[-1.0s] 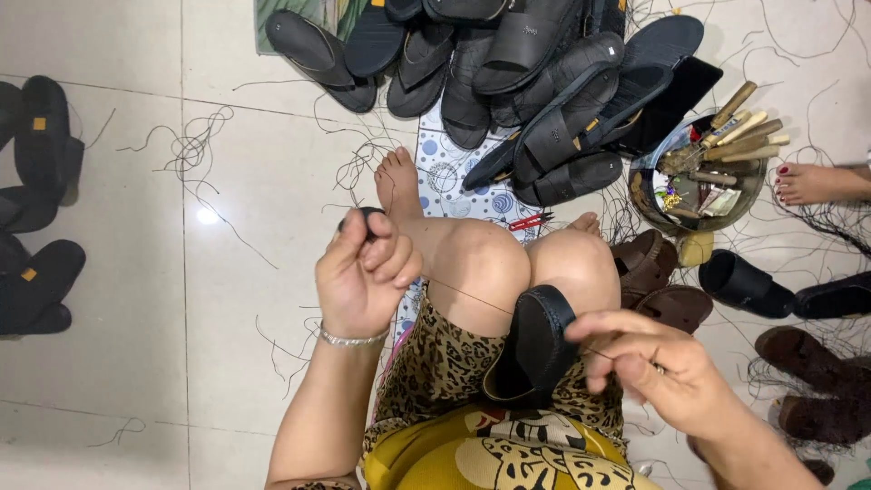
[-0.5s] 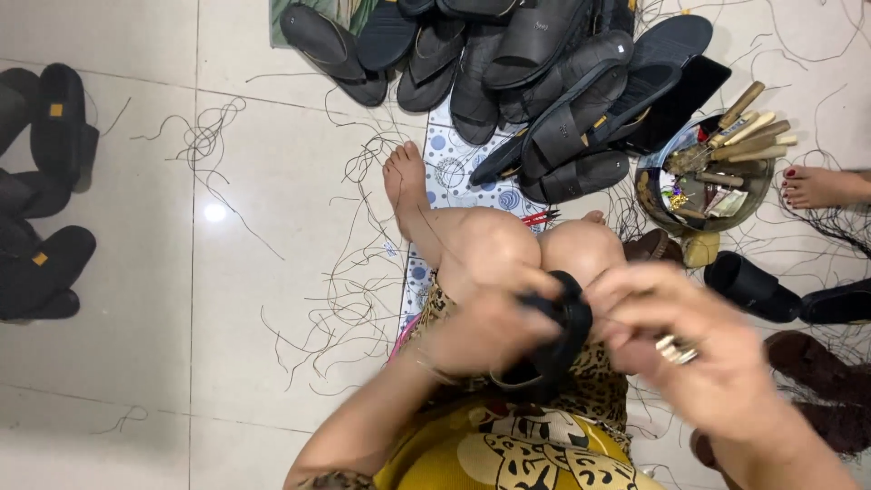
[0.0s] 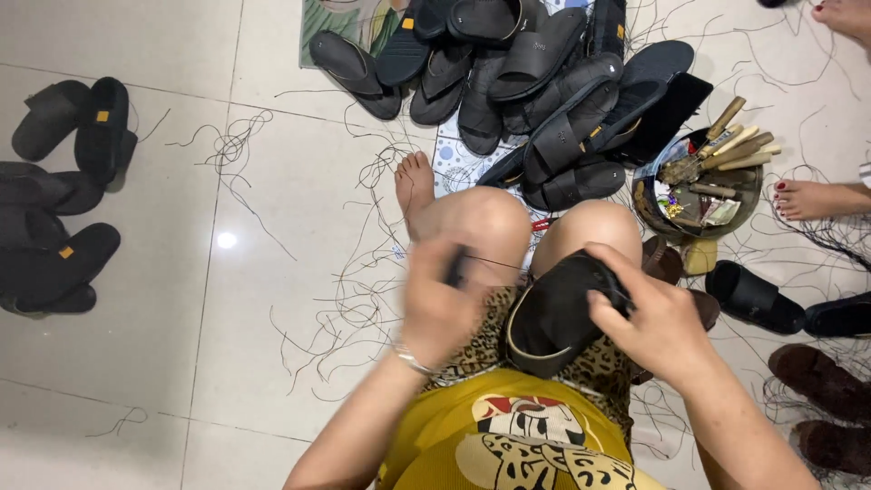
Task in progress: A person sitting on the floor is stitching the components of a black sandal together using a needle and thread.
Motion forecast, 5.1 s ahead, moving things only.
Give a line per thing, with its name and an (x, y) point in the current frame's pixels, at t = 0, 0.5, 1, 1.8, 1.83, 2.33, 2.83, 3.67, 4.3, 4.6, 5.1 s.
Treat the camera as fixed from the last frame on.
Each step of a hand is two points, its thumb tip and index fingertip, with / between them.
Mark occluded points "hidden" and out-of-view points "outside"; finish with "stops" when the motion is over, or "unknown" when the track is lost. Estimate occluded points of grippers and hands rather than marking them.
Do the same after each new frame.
black slide sandal with stitched edge: (562, 313) (578, 301) (568, 287) (574, 280) (574, 282) (573, 288) (573, 291) (561, 293) stops
stitching awl with metal needle: hidden hidden hidden (594, 301) (592, 303) (605, 311) (695, 338) hidden hidden hidden (601, 320)
black stitching thread: (497, 263) (479, 304) hidden hidden hidden hidden hidden hidden (504, 265) hidden hidden
left hand: (483, 269)/(460, 243) (401, 295)/(402, 293) (558, 326)/(544, 250) (589, 323)/(548, 291) (589, 323)/(548, 291) (567, 310)/(576, 299) (567, 292)/(570, 284) (522, 310)/(509, 326) (409, 195)/(429, 217) (499, 273)/(477, 265) (350, 241)/(334, 240)
right hand: (596, 298)/(593, 250) (595, 312)/(614, 275) (647, 354)/(623, 302) (601, 317)/(612, 304) (597, 317)/(609, 302) (608, 322)/(608, 295) (687, 351)/(666, 306) (809, 278)/(811, 286) (638, 315)/(615, 333) (636, 290)/(627, 315) (642, 353)/(604, 311)

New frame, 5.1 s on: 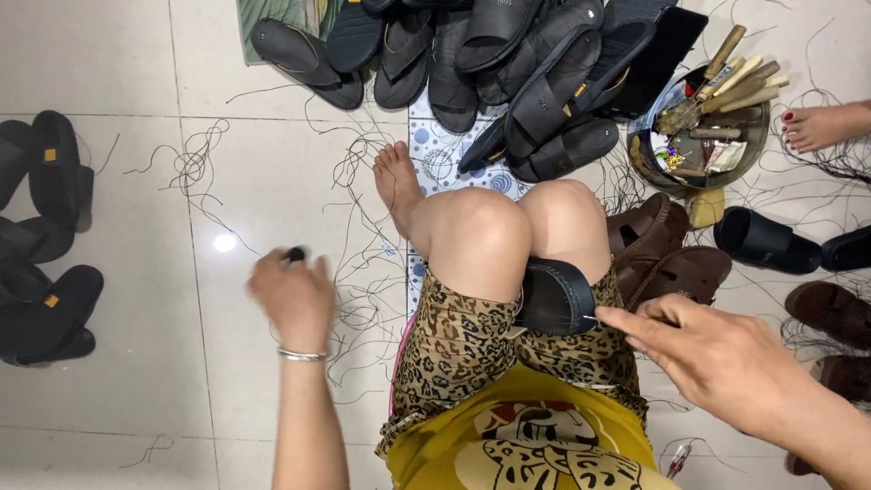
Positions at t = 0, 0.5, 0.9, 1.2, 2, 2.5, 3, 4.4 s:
stitching awl with metal needle: (603, 320) (600, 305) (598, 312) (600, 314) (729, 368) hidden hidden (597, 312)
black stitching thread: hidden hidden hidden hidden hidden hidden (533, 333) (470, 285)
left hand: (326, 261)/(309, 263) (584, 328)/(533, 307) (559, 326)/(540, 306) (548, 316)/(544, 324) (531, 303)/(526, 297) (532, 317)/(533, 298) (491, 343)/(492, 350) (418, 252)/(397, 224)
right hand: (650, 353)/(605, 311) (654, 336)/(612, 303) (604, 328)/(602, 298) (603, 327)/(603, 302) (680, 382)/(664, 362) (591, 355)/(574, 336) (796, 230)/(829, 204) (644, 339)/(597, 306)

